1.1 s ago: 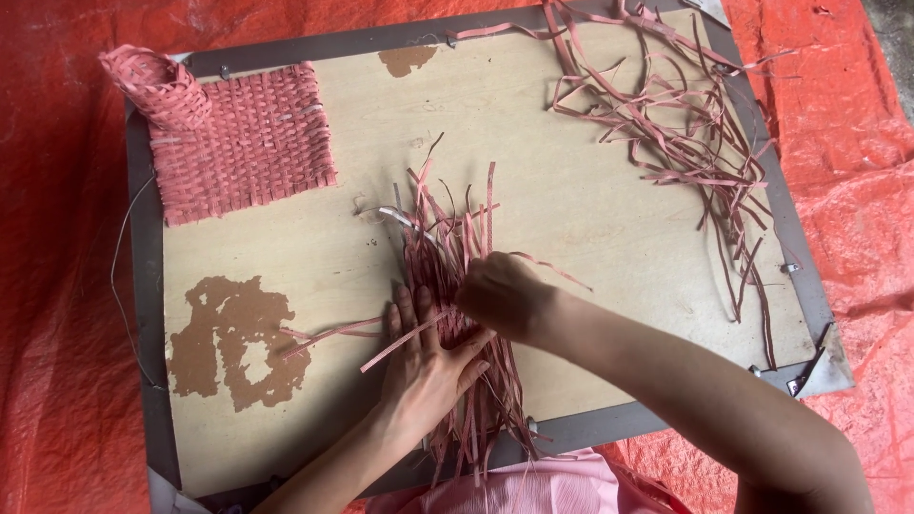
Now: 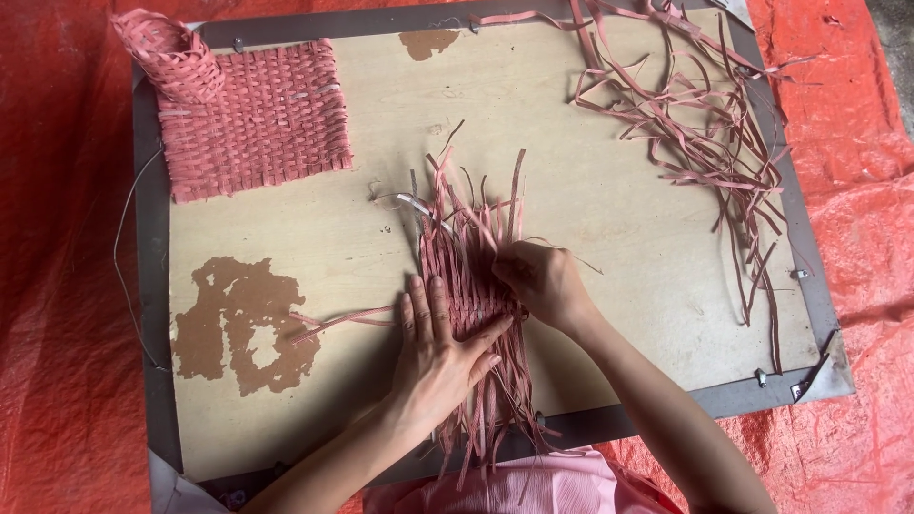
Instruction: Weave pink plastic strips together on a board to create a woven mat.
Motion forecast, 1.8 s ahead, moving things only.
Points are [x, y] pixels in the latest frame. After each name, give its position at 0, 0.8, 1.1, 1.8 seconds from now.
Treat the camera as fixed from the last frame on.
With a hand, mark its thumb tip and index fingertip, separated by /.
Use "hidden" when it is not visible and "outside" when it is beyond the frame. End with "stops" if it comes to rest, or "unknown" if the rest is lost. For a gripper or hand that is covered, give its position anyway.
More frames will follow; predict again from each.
right hand: [500, 266]/[500, 273] [507, 279]/[485, 246] stops

